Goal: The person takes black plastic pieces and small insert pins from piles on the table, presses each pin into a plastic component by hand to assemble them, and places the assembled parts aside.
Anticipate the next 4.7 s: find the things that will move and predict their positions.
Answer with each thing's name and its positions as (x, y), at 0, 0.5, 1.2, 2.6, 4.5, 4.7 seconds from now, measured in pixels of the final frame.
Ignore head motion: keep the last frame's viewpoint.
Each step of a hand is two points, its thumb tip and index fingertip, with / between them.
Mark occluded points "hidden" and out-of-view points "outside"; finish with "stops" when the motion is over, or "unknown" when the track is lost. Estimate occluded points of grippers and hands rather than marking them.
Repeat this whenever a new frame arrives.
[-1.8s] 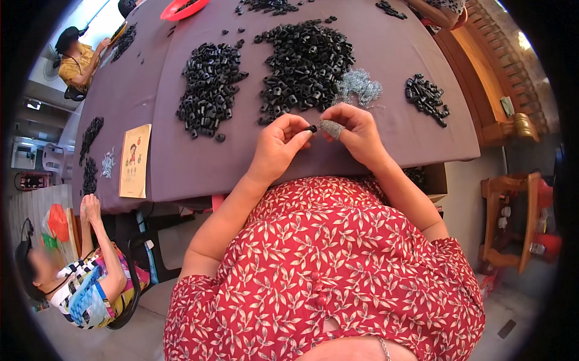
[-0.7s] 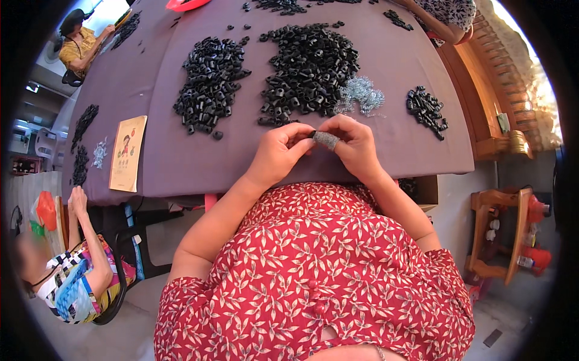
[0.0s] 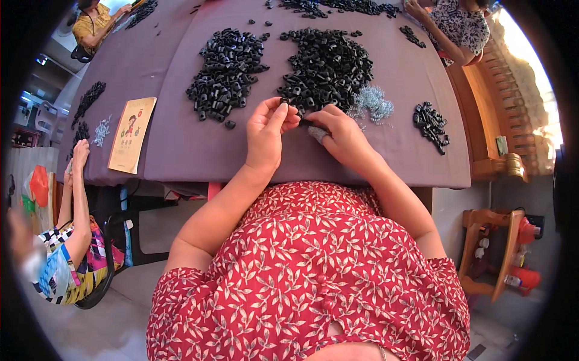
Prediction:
black plastic housing: (306, 114) (297, 106) (305, 115) (314, 124) (316, 120) (322, 112)
left hand: (282, 105)/(285, 100) (295, 111)/(297, 104) (303, 120)/(306, 112) (314, 131)/(315, 124) (314, 125)/(317, 119) (318, 116)/(323, 114)
right hand: (321, 130)/(309, 114) (312, 139)/(307, 128) (333, 140)/(324, 126) (331, 130)/(321, 116) (325, 123)/(320, 114) (334, 125)/(321, 106)

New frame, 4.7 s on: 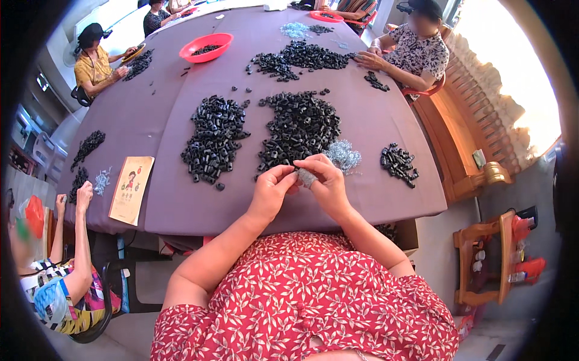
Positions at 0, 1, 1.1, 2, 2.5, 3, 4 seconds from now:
right hand: (308, 179)/(295, 164) (295, 185)/(296, 165) (296, 185)/(297, 166) stops

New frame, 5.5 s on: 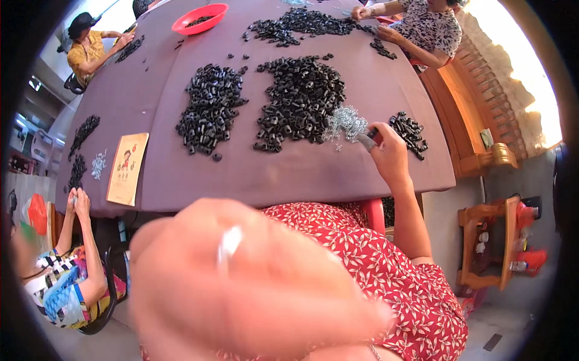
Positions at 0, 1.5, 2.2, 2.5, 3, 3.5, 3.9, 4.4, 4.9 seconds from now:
black plastic housing: (372, 133) (379, 150) (374, 130) stops
left hand: (334, 276)/(340, 265) (298, 288)/(301, 272) (271, 147)/(270, 151) (275, 151)/(270, 151) (274, 153)/(271, 151) (274, 153)/(271, 151) (263, 144)/(262, 140) (275, 142)/(278, 135) (279, 149)/(282, 140)
right hand: (362, 138)/(372, 128) (376, 155)/(379, 142) (371, 147)/(371, 140) (347, 159)/(338, 146) (355, 150)/(351, 139) (374, 154)/(372, 144) (366, 161)/(365, 151) (316, 162)/(314, 151) (317, 160)/(314, 148)

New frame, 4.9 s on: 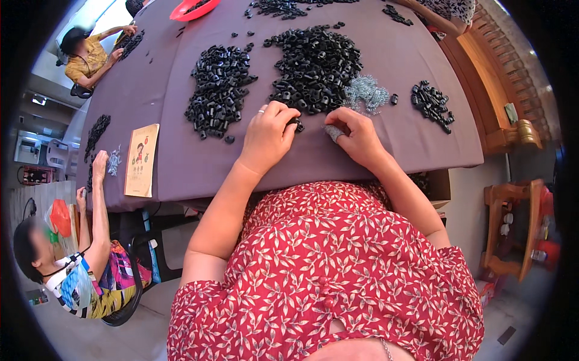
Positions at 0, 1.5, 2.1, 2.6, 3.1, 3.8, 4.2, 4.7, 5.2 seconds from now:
black plastic housing: (294, 121) (318, 136) (317, 135) (286, 111) (292, 113) (323, 120) (324, 122) stops
small black plastic insert: (299, 128) (299, 128) (299, 128) (299, 128) (314, 124) (335, 118) (332, 120) stops
left hand: (293, 126)/(294, 116) (314, 140)/(316, 135) (316, 141)/(318, 135) (284, 115)/(287, 112) (289, 117)/(292, 113) (319, 125)/(325, 120) (318, 126)/(324, 121) (321, 127)/(325, 123) (323, 129)/(326, 124)
right hand: (335, 135)/(330, 122) (327, 137)/(324, 131) (326, 139)/(323, 131) (332, 131)/(319, 114) (318, 132)/(306, 119) (342, 114)/(336, 114) (339, 117)/(333, 117) stops

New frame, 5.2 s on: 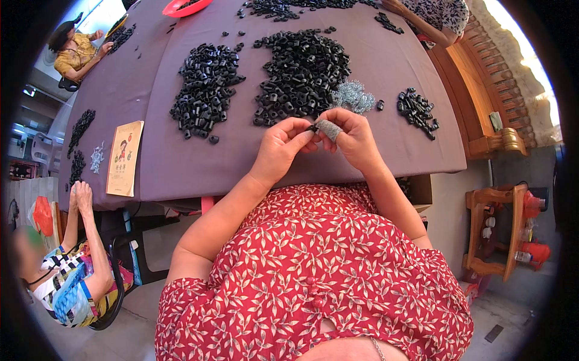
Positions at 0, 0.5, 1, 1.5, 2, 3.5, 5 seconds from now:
right hand: (322, 124)/(317, 122) (324, 126)/(318, 124) (327, 127)/(321, 128) (330, 124)/(324, 125) (331, 120)/(325, 121) (321, 129)/(317, 125) (314, 140)/(306, 117)

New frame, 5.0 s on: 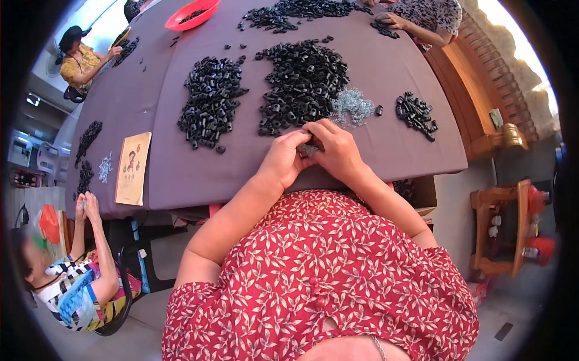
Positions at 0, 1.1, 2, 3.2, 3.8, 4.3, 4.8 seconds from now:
left hand: (303, 133)/(312, 130) (308, 130)/(322, 134) (311, 132)/(322, 138) (293, 129)/(311, 139) stops
right hand: (317, 148)/(308, 126) (320, 148)/(310, 127) (318, 144)/(309, 129) (375, 106)/(381, 89) (381, 116)/(380, 105) (383, 112)/(383, 96) (382, 118)/(383, 93)

